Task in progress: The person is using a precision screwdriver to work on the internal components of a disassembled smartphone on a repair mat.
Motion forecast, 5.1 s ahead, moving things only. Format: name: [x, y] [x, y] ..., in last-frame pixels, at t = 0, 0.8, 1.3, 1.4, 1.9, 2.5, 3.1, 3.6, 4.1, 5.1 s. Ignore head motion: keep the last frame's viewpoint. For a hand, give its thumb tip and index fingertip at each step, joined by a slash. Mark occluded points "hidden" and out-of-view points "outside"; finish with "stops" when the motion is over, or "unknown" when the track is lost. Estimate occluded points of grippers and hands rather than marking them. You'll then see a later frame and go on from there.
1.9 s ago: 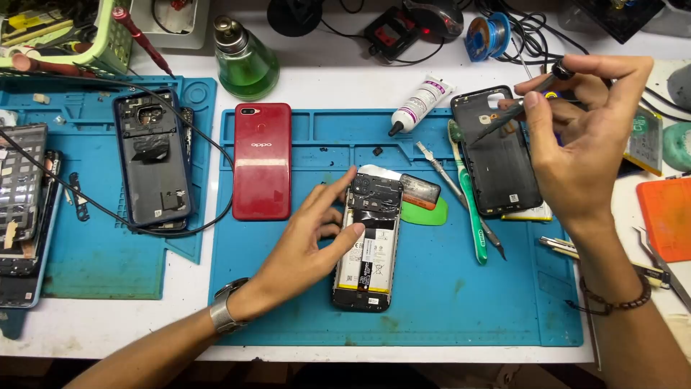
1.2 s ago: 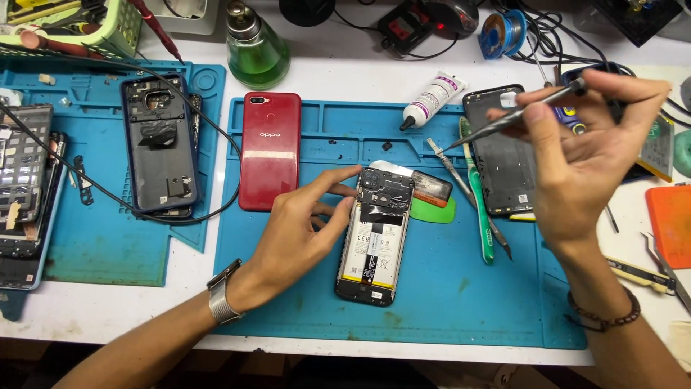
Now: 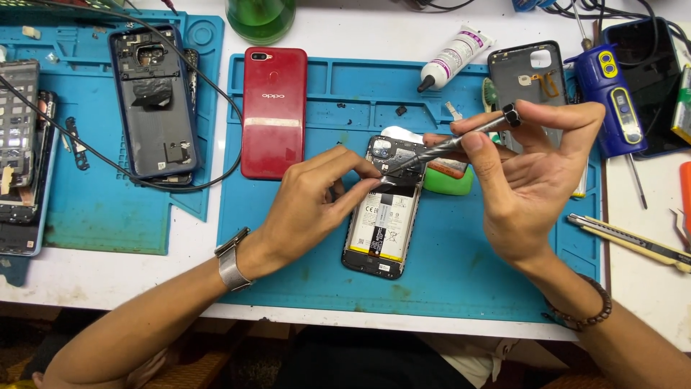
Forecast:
precision screwdriver: [451, 144] [436, 170] [436, 177] [437, 179] [426, 196] [484, 121] [464, 132] [487, 128] [470, 121] [475, 133]
opened smartphone with exposed battery: [384, 207] [385, 209] [386, 209] [386, 209] [385, 208] [387, 208] [386, 208] [386, 209] [386, 209] [370, 227]
left hand: [377, 189]/[375, 176] [376, 195]/[370, 186] [377, 194]/[371, 187] [377, 195]/[370, 188] [378, 197]/[372, 188] [385, 196]/[376, 168] [384, 197]/[378, 173] [383, 193]/[382, 169] [394, 210]/[393, 148] [360, 165]/[364, 142]
right hand: [474, 130]/[520, 115] [449, 176]/[495, 155] [446, 187]/[482, 160] [439, 190]/[491, 168] [421, 209]/[458, 198] [509, 119]/[551, 100] [462, 138]/[503, 122] [505, 119]/[570, 110] [485, 114]/[529, 100] [493, 126]/[545, 117]

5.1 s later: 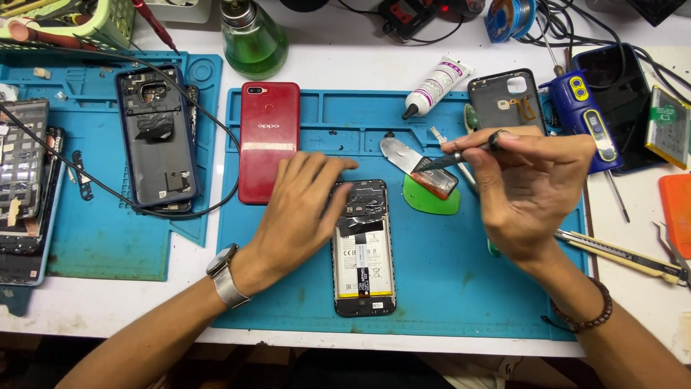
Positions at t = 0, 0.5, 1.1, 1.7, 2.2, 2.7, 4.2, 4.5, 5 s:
precision screwdriver: [453, 158] [430, 180] [414, 205] [438, 203] [452, 194] [589, 118] [434, 178] [429, 187] [429, 180]
opened smartphone with exposed battery: [363, 249] [363, 249] [359, 249] [368, 243] [396, 231] [507, 126] [394, 220] stops
left hand: [350, 189]/[354, 167] [329, 165]/[338, 152] [347, 194]/[355, 177] [351, 244]/[364, 167] [374, 247]/[363, 155] [303, 150]/[299, 142] [348, 188]/[347, 188] [345, 187]/[351, 194] [352, 196]/[351, 207]
right hand: [470, 151]/[514, 143] [418, 193]/[438, 168] [378, 238]/[408, 195] [402, 213]/[395, 184] [408, 210]/[400, 188] [530, 120]/[543, 111] [456, 179]/[479, 168] [452, 190]/[467, 179] [437, 180]/[454, 168]

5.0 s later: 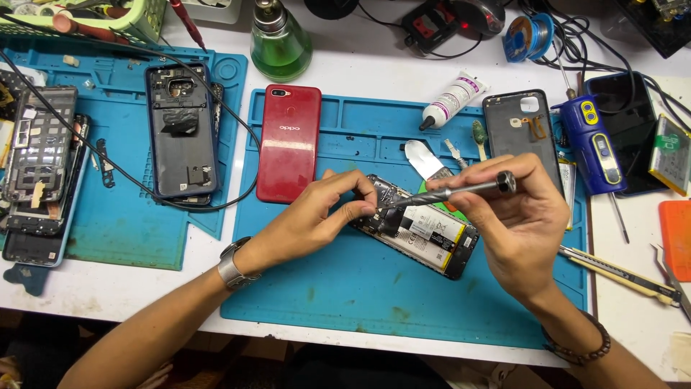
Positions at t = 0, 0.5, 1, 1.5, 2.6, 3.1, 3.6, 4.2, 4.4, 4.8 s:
precision screwdriver: [448, 193] [418, 196] [390, 174] [376, 167] [557, 99] [565, 107] [482, 144] [449, 157] [453, 154] [465, 141]
left hand: [372, 203]/[369, 213] [350, 203]/[380, 197] [356, 198]/[369, 187] [340, 200]/[368, 188] [345, 201]/[368, 190] [352, 202]/[367, 188] [372, 198]/[370, 181] [385, 173]/[388, 154] [389, 156]/[391, 152] [364, 144]/[384, 147]
right hand: [455, 194]/[472, 184] [431, 209]/[457, 194] [402, 179]/[421, 166] [383, 167]/[390, 150] [546, 100]/[575, 77] [565, 103]/[599, 89] [489, 145]/[505, 134] [458, 155]/[468, 143] [459, 155]/[471, 142] [483, 140]/[497, 131]

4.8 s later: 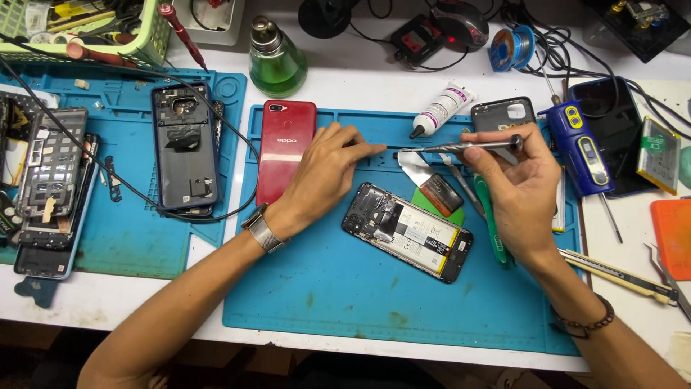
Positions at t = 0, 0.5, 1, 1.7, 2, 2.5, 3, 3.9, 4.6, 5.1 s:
precision screwdriver: [453, 147] [537, 139] [527, 139] [450, 163] [451, 163] [527, 150] [541, 140] [462, 162] [451, 164] [456, 160]
left hand: [358, 153]/[377, 155] [366, 175]/[381, 150] [363, 173]/[384, 153] [387, 178]/[386, 150] [380, 168]/[377, 160] [352, 160]/[384, 144] [364, 175]/[381, 165] [397, 182]/[400, 160] [386, 160]/[390, 153] [379, 169]/[384, 152]
right hand: [470, 145]/[483, 136] [537, 124]/[547, 119] [521, 130]/[535, 126] [460, 165]/[468, 155] [460, 167]/[470, 155] [520, 145]/[545, 144] [537, 128]/[556, 122] [474, 160]/[486, 153] [460, 165]/[470, 157] [466, 160]/[477, 152]

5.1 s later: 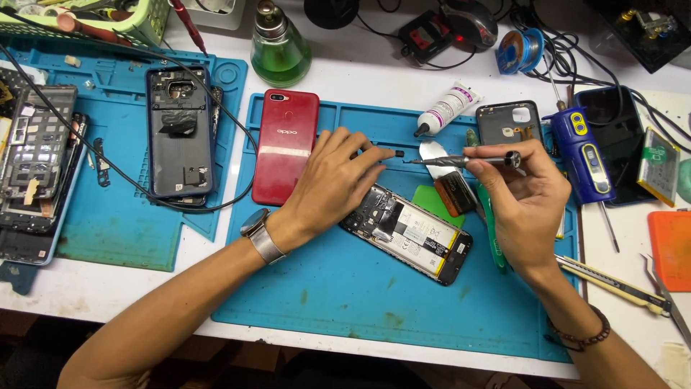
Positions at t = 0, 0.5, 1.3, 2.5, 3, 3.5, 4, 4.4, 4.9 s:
precision screwdriver: [462, 161] [462, 167] [469, 179] [431, 204] [420, 202] [425, 200] [419, 201] [426, 199] [418, 203]
opened smartphone with exposed battery: [407, 233] [407, 233] [408, 233] [427, 225] stops
left hand: [382, 167]/[388, 150] [393, 176]/[394, 171] [351, 243]/[400, 169] [374, 182]/[385, 148] [374, 179]/[381, 154] stops
right hand: [472, 162]/[485, 154] [476, 166]/[486, 158] [478, 178]/[528, 144] [415, 215]/[457, 203] [430, 210]/[440, 204] [438, 207]/[451, 202] [417, 213]/[441, 196] [430, 209]/[451, 194] [419, 214]/[441, 201]

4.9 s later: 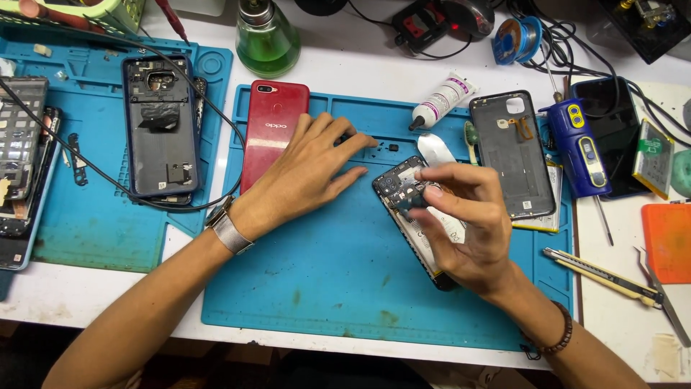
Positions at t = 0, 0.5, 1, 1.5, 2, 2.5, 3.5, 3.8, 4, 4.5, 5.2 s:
precision screwdriver: [415, 200] [418, 198] [425, 195] [413, 188] [456, 160] [447, 177] [436, 182] [441, 182] [445, 177] [495, 161] [468, 181]
opened smartphone with exposed battery: [422, 223] [422, 223] [422, 223] [422, 223] [433, 220] stops
left hand: [364, 172]/[372, 144] [363, 171]/[370, 145] [366, 171]/[372, 147] [379, 180]/[389, 162] [398, 201]/[394, 192] [397, 196]/[389, 184] [391, 192]/[386, 185] [392, 189]/[386, 182] [390, 184]/[383, 180] [386, 165]/[386, 175] [385, 170]/[387, 181]
right hand: [415, 211]/[439, 198] [416, 209]/[445, 191] [415, 207]/[451, 183] [416, 203]/[438, 175] [466, 164]/[477, 139] [441, 184]/[457, 169] [429, 191]/[446, 176] [431, 189]/[450, 175] [439, 183]/[458, 172] [496, 162]/[529, 155] [468, 185]/[498, 177]

